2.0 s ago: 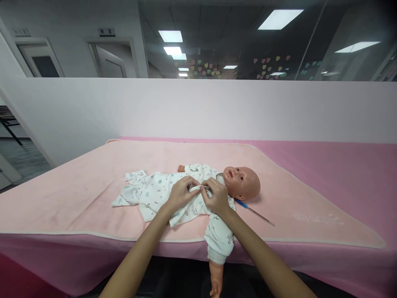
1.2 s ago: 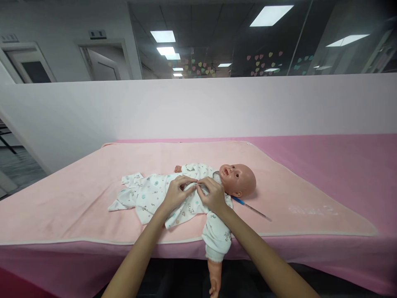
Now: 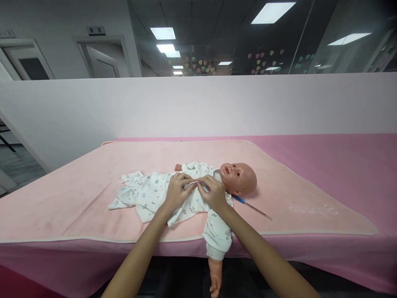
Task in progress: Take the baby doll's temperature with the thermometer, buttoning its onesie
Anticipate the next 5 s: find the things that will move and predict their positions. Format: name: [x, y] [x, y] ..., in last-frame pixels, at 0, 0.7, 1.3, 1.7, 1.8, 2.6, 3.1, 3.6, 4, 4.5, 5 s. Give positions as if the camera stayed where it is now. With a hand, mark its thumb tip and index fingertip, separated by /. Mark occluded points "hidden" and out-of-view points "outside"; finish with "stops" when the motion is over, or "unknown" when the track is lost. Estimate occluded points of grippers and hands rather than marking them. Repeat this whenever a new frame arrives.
left hand: [195, 184]/[200, 182] [196, 182]/[200, 184] [198, 184]/[200, 185] [197, 185]/[200, 184] [195, 185]/[200, 184] [194, 184]/[193, 186] [195, 189]/[192, 188] [183, 196]/[184, 194] [183, 197]/[183, 200] [187, 204]/[184, 209] [185, 202]/[183, 204]
right hand: [200, 183]/[196, 183] [200, 184]/[196, 184] [200, 183]/[197, 182] [201, 183]/[198, 183] [201, 183]/[198, 183] [201, 182]/[198, 183] [203, 182]/[199, 183] [202, 183]/[195, 181] [190, 194]/[187, 193] [195, 199]/[194, 200] [193, 197]/[191, 199]

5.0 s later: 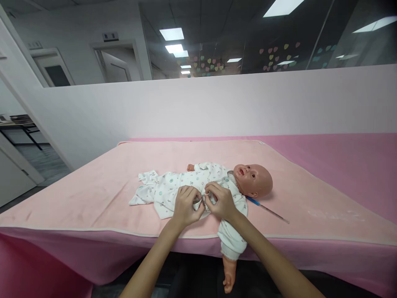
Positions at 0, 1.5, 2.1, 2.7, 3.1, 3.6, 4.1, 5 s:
left hand: [201, 200]/[199, 202] [202, 200]/[204, 193] [199, 202]/[202, 190] [198, 200]/[202, 192] [200, 197]/[201, 193] [201, 197]/[202, 192] [197, 199]/[200, 192] [200, 194]/[206, 189]
right hand: [209, 196]/[207, 197] [206, 194]/[205, 195] [206, 193]/[205, 195] [207, 192]/[206, 195] [208, 191]/[207, 194] [208, 190]/[208, 192] [208, 190]/[207, 193] [211, 186]/[210, 187]

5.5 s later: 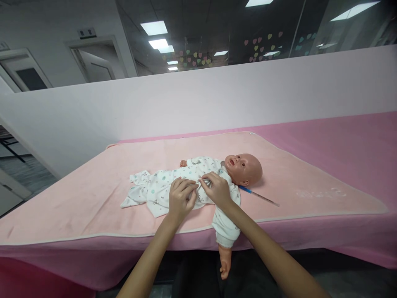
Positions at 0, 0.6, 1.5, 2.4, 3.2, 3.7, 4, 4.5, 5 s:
glass thermometer with blue cap: [258, 195] [258, 195] [258, 195] [265, 195] [256, 174] [244, 166] [242, 164] [279, 154] [240, 166]
left hand: [194, 190]/[200, 188] [192, 173]/[191, 183] [186, 177]/[184, 172] [182, 174]/[181, 172] stops
right hand: [202, 180]/[201, 181] [202, 178]/[202, 180] [216, 178]/[216, 174] [275, 190]/[284, 204] [271, 170]/[284, 189] [265, 149]/[286, 167] [262, 150]/[279, 169] [258, 156]/[281, 172] [257, 155]/[276, 173]

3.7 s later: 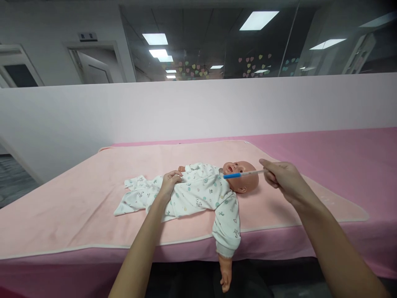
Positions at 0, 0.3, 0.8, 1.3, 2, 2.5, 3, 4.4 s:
glass thermometer with blue cap: [244, 174] [243, 171] [277, 163] [241, 174] [243, 180] [242, 174] [234, 194] [239, 174]
right hand: [265, 158]/[285, 176] [262, 158]/[278, 177] [258, 164]/[280, 180] [257, 163]/[275, 181] [248, 165]/[265, 183] [247, 165]/[264, 185] [244, 166]/[260, 187] [235, 165]/[248, 182]

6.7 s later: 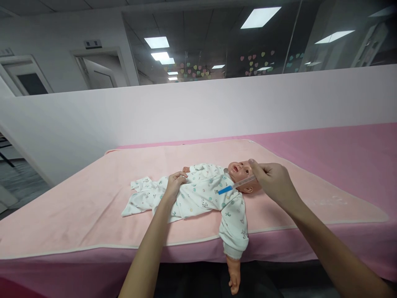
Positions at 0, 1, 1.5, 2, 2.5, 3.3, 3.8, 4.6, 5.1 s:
glass thermometer with blue cap: [238, 185] [254, 175] [236, 178] [241, 187] [259, 192] [260, 197] [261, 202] stops
left hand: [186, 181]/[187, 178] [186, 181]/[186, 178] [187, 181]/[186, 178] [187, 181]/[186, 178] [187, 180]/[186, 178] [187, 180]/[187, 178] [188, 180]/[188, 179] [222, 172]/[224, 176] [221, 173]/[223, 175]
right hand: [246, 163]/[267, 179] [247, 162]/[266, 180] [251, 160]/[268, 178] [253, 165]/[262, 185] [262, 171]/[266, 182] [269, 178]/[275, 193] [273, 180]/[274, 185] [228, 181]/[222, 175] [225, 177]/[223, 174]

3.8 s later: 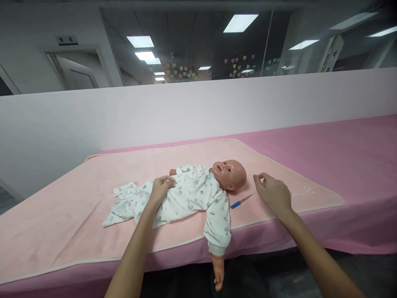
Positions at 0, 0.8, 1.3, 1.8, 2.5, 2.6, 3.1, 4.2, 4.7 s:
left hand: [172, 185]/[173, 183] [206, 174]/[208, 178] [205, 175]/[207, 177] [204, 174]/[207, 173] [205, 175]/[208, 176] [205, 174]/[209, 175] [207, 174]/[211, 175] [206, 173]/[208, 175] [191, 181]/[193, 183]
right hand: [252, 178]/[253, 183] [211, 182]/[206, 177] [208, 179]/[206, 176] [209, 179]/[206, 174] [210, 179]/[207, 178] [210, 179]/[208, 179] [210, 178]/[208, 178] [211, 177]/[209, 175] [216, 179]/[212, 178]

